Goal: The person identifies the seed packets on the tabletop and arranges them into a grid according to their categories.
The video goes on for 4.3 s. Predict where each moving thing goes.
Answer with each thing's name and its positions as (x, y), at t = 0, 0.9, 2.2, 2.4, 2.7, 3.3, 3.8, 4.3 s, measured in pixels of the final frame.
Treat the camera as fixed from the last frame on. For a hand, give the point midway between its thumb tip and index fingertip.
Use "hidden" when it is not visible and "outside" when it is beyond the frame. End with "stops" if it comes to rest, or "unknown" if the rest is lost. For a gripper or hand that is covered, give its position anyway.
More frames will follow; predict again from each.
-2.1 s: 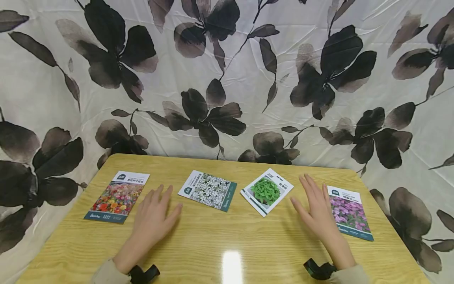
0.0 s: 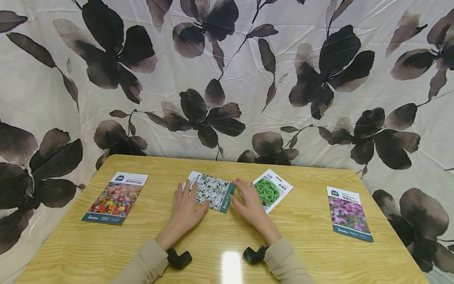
right hand: (225, 188) (217, 194) (215, 202) (215, 203) (215, 203) (213, 205) stops

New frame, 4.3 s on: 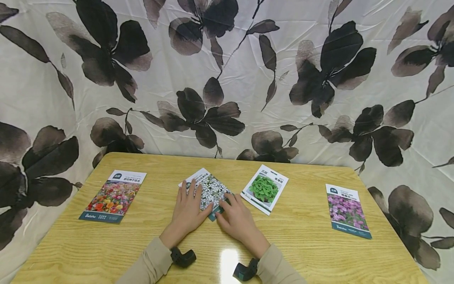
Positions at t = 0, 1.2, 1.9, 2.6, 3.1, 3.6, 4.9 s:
white flower seed packet: (208, 192) (210, 191) (212, 188) (214, 185) (215, 183) (216, 183) (218, 182)
left hand: (201, 193) (202, 190) (205, 186) (209, 181) (211, 179) (213, 178) (215, 179)

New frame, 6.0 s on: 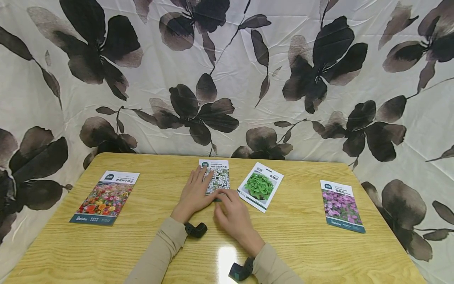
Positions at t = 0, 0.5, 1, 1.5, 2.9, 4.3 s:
right hand: (210, 197) (225, 190) (241, 183) (245, 182) (242, 185) unknown

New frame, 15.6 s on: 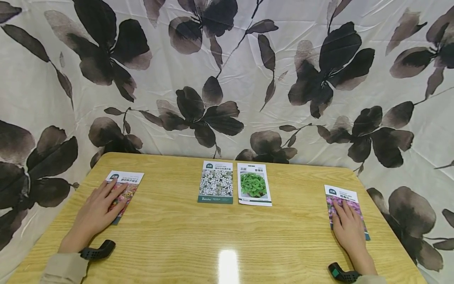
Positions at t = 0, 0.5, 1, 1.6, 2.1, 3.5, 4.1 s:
multicolored flower seed packet: (111, 196) (112, 198) (113, 200) (116, 203) (120, 208) (131, 217) hidden
left hand: (121, 191) (122, 192) (124, 195) (127, 198) (128, 208) (141, 217) unknown

